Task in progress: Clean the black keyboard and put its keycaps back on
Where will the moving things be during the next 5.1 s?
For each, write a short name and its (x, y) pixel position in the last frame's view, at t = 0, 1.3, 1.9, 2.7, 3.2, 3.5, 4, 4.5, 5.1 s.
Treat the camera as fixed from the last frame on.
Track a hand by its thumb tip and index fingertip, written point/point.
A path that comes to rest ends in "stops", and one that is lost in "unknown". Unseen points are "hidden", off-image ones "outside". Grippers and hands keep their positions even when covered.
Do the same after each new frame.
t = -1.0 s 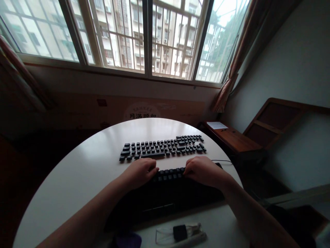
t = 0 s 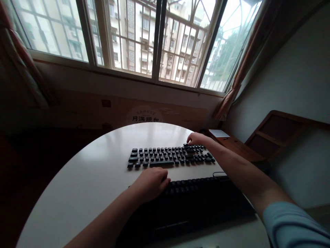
black keycap: (186, 145) (205, 182) (204, 183) (204, 181) hidden hidden hidden hidden hidden
black keycap: hidden (192, 144) (192, 144) (192, 144) (192, 144) (191, 143) (191, 140) (214, 181) (210, 180)
right hand: (189, 145)/(187, 143) (210, 187)/(204, 184) (208, 189)/(204, 190) (222, 187)/(204, 186) (195, 141)/(192, 140) (192, 144)/(189, 143) (192, 141)/(190, 140) (216, 186)/(211, 183) (213, 186)/(212, 188)

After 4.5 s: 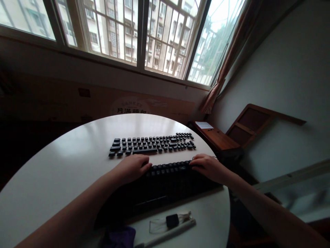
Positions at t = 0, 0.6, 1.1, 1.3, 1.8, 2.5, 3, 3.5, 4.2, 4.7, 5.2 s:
black keycap: hidden hidden (177, 134) (177, 134) (177, 133) (178, 132) (193, 163) (191, 163) (192, 164) (192, 164) hidden
right hand: (193, 168)/(189, 166) (191, 168)/(190, 170) (191, 166)/(189, 166) (187, 142)/(187, 143) (177, 133)/(178, 131) (180, 134)/(178, 134) (196, 166)/(192, 165) (195, 166)/(191, 167) (194, 167)/(193, 170) (199, 170)/(191, 170) (188, 132)/(186, 131)

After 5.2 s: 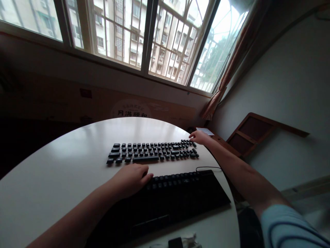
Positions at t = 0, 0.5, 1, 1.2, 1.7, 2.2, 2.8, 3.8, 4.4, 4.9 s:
black keycap: (183, 141) (183, 141) (184, 132) (195, 145) (208, 174) (202, 175) (201, 174) (201, 173) hidden hidden
right hand: (191, 140)/(189, 139) (184, 140)/(183, 139) (185, 133)/(184, 133) (196, 147)/(193, 146) (210, 177)/(205, 175) (205, 179)/(200, 176) (205, 179)/(200, 178) (217, 185)/(201, 178) (195, 140)/(192, 139) (184, 139)/(184, 138)

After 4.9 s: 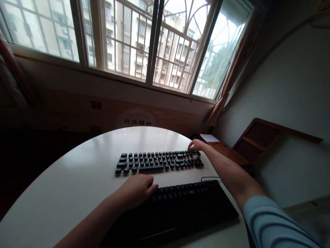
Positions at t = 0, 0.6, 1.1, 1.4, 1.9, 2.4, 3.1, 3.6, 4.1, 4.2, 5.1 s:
black keycap: (189, 148) (201, 142) (214, 184) (211, 185) (212, 186) (211, 185) (214, 187) (212, 186) (211, 184) stops
right hand: (188, 147)/(188, 145) (202, 143)/(200, 141) (217, 188)/(213, 185) (215, 188)/(209, 187) (216, 189)/(211, 187) (216, 188)/(210, 186) (217, 190)/(212, 189) (215, 189)/(214, 190) (213, 188)/(212, 184) (213, 188)/(212, 185) (212, 188)/(210, 189)

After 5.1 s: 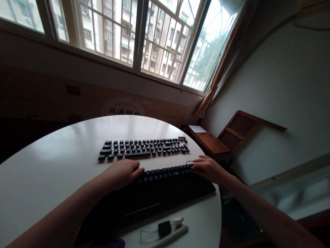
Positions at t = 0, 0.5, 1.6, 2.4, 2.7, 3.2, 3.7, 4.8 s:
black keycap: hidden hidden (178, 132) (197, 166) (197, 166) (196, 166) hidden hidden
right hand: (194, 171)/(193, 172) (194, 155)/(191, 155) (180, 132)/(178, 133) (201, 169)/(197, 168) (200, 169)/(196, 168) (206, 173)/(195, 169) (207, 167)/(195, 166) (179, 136)/(179, 135)

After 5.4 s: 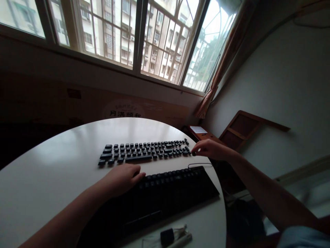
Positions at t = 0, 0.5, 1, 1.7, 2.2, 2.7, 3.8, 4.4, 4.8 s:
black keycap: (193, 153) (202, 168) (202, 169) (201, 168) hidden hidden hidden hidden hidden
black keycap: (186, 140) (186, 140) (186, 140) (186, 140) (186, 140) hidden (209, 169) (207, 169) (206, 169)
right hand: (195, 153)/(191, 153) (205, 171)/(201, 170) (205, 172)/(201, 172) (205, 165)/(202, 167) (186, 137)/(188, 136) unknown

